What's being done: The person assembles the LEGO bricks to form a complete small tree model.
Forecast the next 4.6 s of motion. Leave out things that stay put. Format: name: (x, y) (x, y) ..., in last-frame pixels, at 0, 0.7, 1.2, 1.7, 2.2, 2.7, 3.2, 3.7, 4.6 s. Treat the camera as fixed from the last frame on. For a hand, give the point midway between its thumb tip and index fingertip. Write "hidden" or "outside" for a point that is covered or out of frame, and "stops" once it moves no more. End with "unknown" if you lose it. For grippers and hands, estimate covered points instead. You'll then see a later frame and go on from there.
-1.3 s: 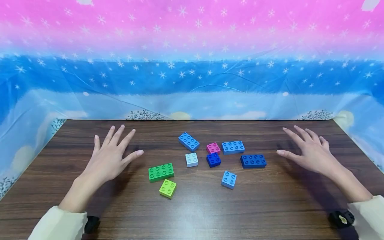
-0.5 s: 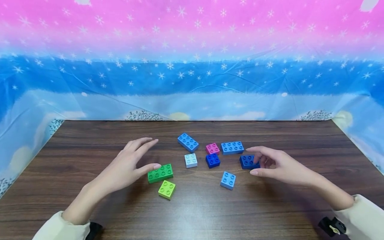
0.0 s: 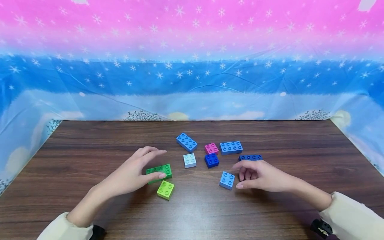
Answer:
lime green square brick: (166, 189) (166, 189) (166, 189) (166, 189) (167, 189) (167, 189) (179, 183) (207, 176) (224, 177)
left hand: (164, 161) (166, 180) (164, 187) (164, 187) (164, 187) (165, 186) (176, 180) (202, 174) (218, 174)
right hand: (229, 175) (223, 178) stops

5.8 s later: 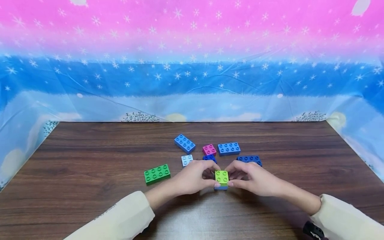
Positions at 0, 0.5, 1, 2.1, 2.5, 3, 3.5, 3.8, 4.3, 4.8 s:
dark blue square brick: (210, 158) (210, 158) (210, 158) (210, 158) (210, 158) (210, 160) (212, 156) (216, 160) (223, 172) (223, 173)
left hand: (215, 176) (215, 176) (215, 176) (201, 160) (203, 159) (204, 160) (205, 155) (208, 159) (215, 169) (216, 170)

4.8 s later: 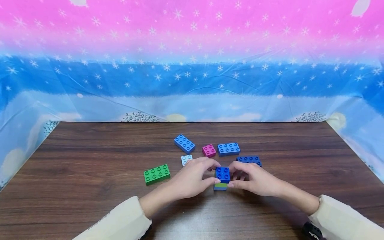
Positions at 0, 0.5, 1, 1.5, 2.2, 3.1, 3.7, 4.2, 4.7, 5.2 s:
right hand: (222, 177) (222, 177) (221, 172) (221, 171) (222, 173) (222, 172) (222, 172) (221, 172) (223, 172) (235, 164)

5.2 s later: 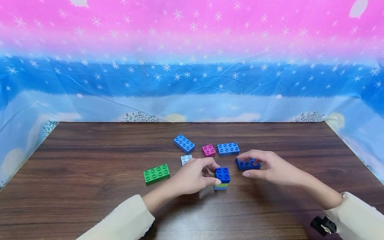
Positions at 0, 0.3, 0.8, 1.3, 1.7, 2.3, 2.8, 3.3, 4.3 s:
dark blue long brick: (248, 163) (248, 163) (248, 161) (248, 161) (248, 163) (249, 164) (242, 168) (237, 169) (235, 169)
right hand: (235, 163) (236, 162) (237, 161) (236, 160) (236, 162) (237, 162) (231, 166) (226, 167) (224, 169)

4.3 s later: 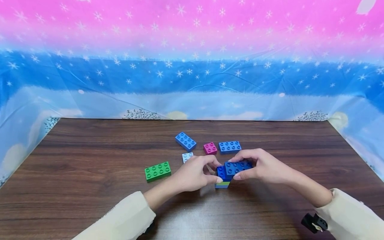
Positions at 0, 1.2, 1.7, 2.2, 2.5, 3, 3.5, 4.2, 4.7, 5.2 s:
green long brick: (158, 171) (158, 171) (158, 171) (158, 171) (158, 171) (158, 171) (157, 172) (161, 167) (188, 167) (207, 168)
left hand: (217, 172) (212, 167) (188, 160) (166, 161) (161, 165) (160, 169) (158, 170) (163, 166) (187, 166) (205, 166)

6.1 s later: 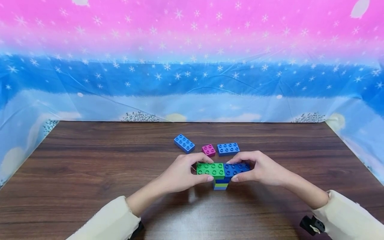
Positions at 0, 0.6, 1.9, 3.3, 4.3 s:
light blue long brick: (228, 149) (228, 149) (228, 149) (228, 149) (237, 147)
right hand: (225, 169) (225, 169) (226, 166) (224, 146) (231, 146)

